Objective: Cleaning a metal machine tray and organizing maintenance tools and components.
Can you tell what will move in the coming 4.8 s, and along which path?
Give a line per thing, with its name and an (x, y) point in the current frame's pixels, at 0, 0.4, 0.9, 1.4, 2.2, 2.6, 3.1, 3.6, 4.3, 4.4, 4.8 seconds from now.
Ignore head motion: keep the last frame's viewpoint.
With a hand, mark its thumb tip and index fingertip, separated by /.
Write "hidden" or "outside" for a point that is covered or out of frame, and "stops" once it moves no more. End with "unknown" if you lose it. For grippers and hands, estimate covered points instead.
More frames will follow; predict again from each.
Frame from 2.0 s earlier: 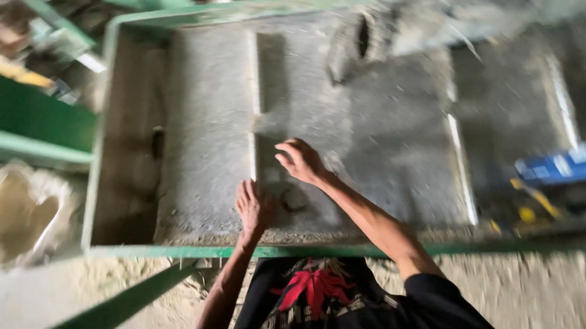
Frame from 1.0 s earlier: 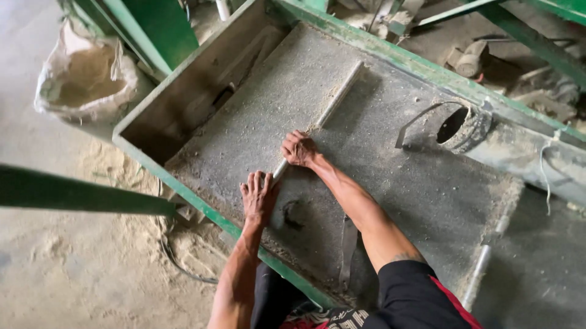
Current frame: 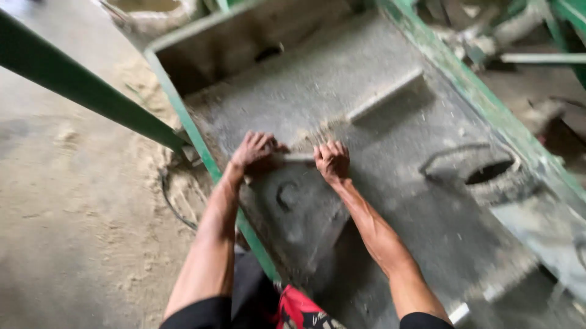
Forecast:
silver metal rod: (299, 159) (305, 165) (292, 177) (299, 187) (287, 176) (280, 182) (282, 172) (276, 105) (288, 165) (290, 170) (288, 156)
left hand: (272, 154)/(284, 142) (278, 164)/(292, 140) (279, 151)/(292, 122) (294, 142)/(304, 125) (301, 133)/(310, 117) (304, 133)/(315, 116) (307, 124)/(317, 115) (284, 88)/(289, 85) (272, 173)/(294, 162) (272, 178)/(296, 172) (292, 161)/(305, 156)
right hand: (315, 146)/(323, 150) (318, 168)/(326, 173) (292, 192)/(308, 187) (300, 207)/(316, 203) (284, 197)/(300, 201) (273, 206)/(283, 212) (280, 191)/(287, 207) (276, 96)/(280, 103) (283, 152)/(289, 164) (281, 156)/(289, 164) (299, 159)/(308, 152)

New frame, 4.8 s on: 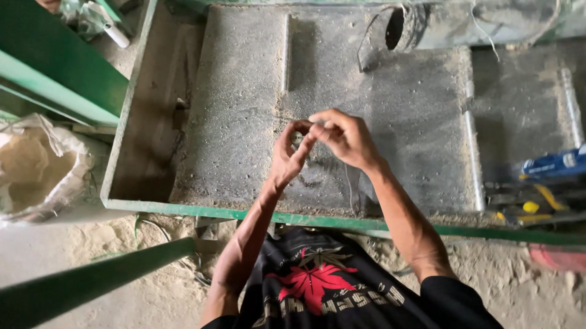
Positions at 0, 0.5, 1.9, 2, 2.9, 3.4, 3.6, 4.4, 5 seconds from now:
silver metal rod: (304, 140) (320, 146) (310, 151) (309, 150) (358, 124) (358, 111) (350, 122) (337, 114) (301, 179)
left hand: (313, 137)/(312, 129) (334, 138)/(329, 147) (320, 145)/(324, 149) (319, 148)/(319, 152) (312, 159)/(309, 160) (356, 142)/(349, 131) (334, 159)/(329, 155) (331, 169)/(328, 169) (311, 215)/(309, 222)
right hand: (317, 130)/(313, 123) (328, 117)/(320, 115) (300, 129)/(306, 138) (299, 129)/(304, 137) (383, 90)/(383, 117) (377, 66)/(375, 94) (382, 51)/(379, 84) (354, 94)/(316, 91) (289, 161)/(302, 170)

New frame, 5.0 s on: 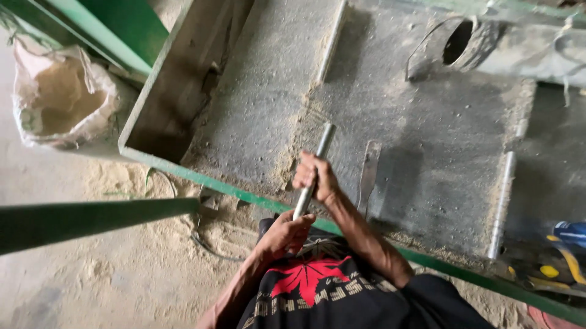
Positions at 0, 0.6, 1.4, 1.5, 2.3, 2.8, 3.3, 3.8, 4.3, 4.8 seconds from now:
silver metal rod: (311, 178) (300, 194) (323, 174) (328, 171) (284, 132) (275, 135) (262, 151) (267, 157) (267, 160) (261, 166)
flat dark hand brush: (368, 178) (368, 178) hidden hidden (367, 183) (373, 172) (413, 171) (437, 170) (373, 170) (331, 178)
left hand: (311, 216)/(307, 223) (290, 228)/(285, 236) (221, 124)/(241, 130) (234, 124)/(250, 125) (295, 154)/(293, 161) (271, 157)/(278, 167) (259, 169)/(268, 181) (264, 174)/(270, 184) (266, 175)/(271, 186) (260, 186)/(266, 196)
right hand: (304, 156)/(315, 168) (351, 118)/(334, 128) (362, 139)/(350, 163) (370, 136)/(358, 160) (357, 199)/(377, 197) (373, 194)/(383, 192) (403, 190)/(414, 187) (421, 173)/(442, 165) (384, 187)/(393, 175) (341, 198)/(342, 182)

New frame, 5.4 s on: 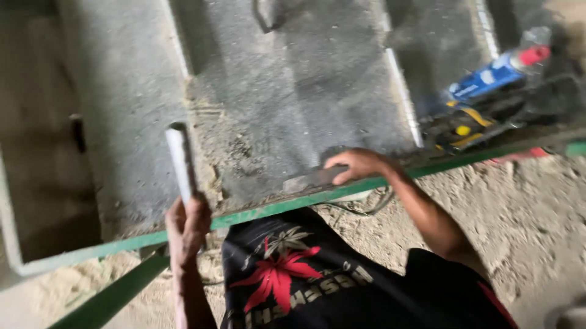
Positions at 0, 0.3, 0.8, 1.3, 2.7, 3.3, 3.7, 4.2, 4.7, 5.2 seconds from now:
silver metal rod: (187, 181) (204, 176) (167, 214) (154, 232) (153, 221) (156, 214) (156, 216) (170, 212) (197, 228) (198, 241)
flat dark hand brush: (317, 177) (262, 152) (232, 164) (258, 121) (244, 86) (203, 112) (209, 130) (247, 160) (236, 182) (251, 181)
left hand: (194, 199)/(205, 203) (208, 196)/(219, 198) (175, 234)/(191, 230) (157, 253)/(176, 242) (156, 244)/(175, 244) (158, 240)/(177, 235) (158, 243)/(178, 241) (179, 233)/(195, 235) (213, 244)/(225, 244) (218, 259)/(229, 256)
right hand: (335, 184)/(326, 170) (277, 166)/(278, 151) (244, 178)/(241, 162) (262, 134)/(262, 127) (244, 98)/(254, 85) (210, 130)/(215, 117) (214, 146)/(216, 132) (264, 169)/(259, 149) (247, 183)/(233, 168) (268, 184)/(255, 169)

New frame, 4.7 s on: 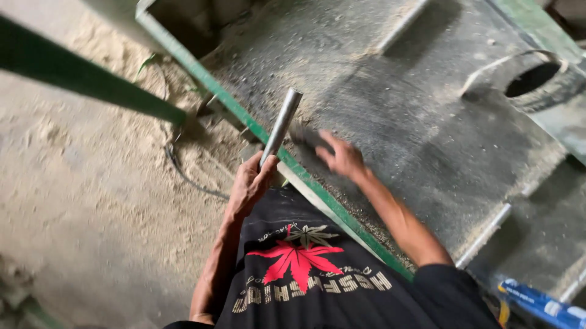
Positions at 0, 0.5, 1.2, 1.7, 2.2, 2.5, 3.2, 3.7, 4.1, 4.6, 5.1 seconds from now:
silver metal rod: (277, 135) (266, 143) (259, 140) (269, 133) (278, 128) (280, 124) (280, 118) (280, 120) (286, 123) (292, 123) (266, 116)
flat dark hand brush: (311, 141) (323, 154) (272, 93) (325, 167) (300, 115) (298, 130) (322, 108) (309, 152) (363, 82) (348, 147) (332, 104)
left hand: (273, 158)/(275, 167) (261, 169)/(264, 176) (254, 166)/(253, 177) (260, 157)/(260, 167) (268, 152)/(267, 164) (269, 149)/(268, 159) (270, 140)/(268, 151) (269, 142)/(268, 153) (276, 145)/(274, 157) (280, 144)/(276, 156) (255, 136)/(253, 150)
right hand: (317, 151)/(321, 131) (331, 170)/(334, 150) (284, 111)/(291, 93) (329, 181)/(333, 162) (304, 131)/(310, 113) (302, 141)/(303, 124) (316, 120)/(321, 106) (310, 164)/(313, 143) (361, 99)/(375, 85) (343, 164)/(352, 155) (328, 120)/(336, 117)

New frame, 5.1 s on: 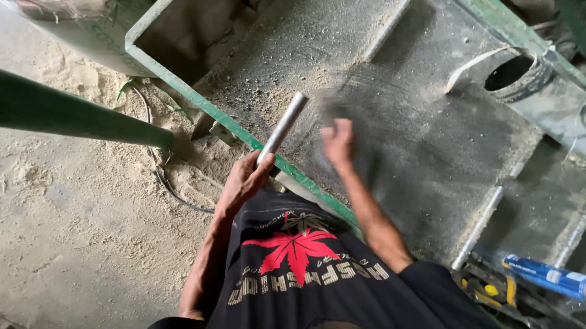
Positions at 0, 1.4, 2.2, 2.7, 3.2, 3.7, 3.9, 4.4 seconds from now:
silver metal rod: (278, 135) (257, 114) (264, 122) (283, 131) (284, 146) (270, 119) (255, 113) (232, 95)
flat dark hand brush: (330, 111) (345, 90) (308, 131) (316, 151) (289, 95) (257, 102) (297, 127) (253, 102)
left hand: (271, 157)/(269, 170) (244, 134)/(239, 150) (253, 142)/(250, 158) (274, 151)/(273, 165) (279, 168)/(281, 179) (264, 146)/(265, 161) (248, 139)/(252, 151) (226, 118)/(230, 134)
right hand: (328, 128)/(335, 124) (339, 101)/(348, 98) (302, 140)/(311, 127) (318, 162)/(319, 143) (302, 105)/(299, 92) (268, 117)/(271, 98) (305, 140)/(306, 122) (259, 116)/(263, 102)

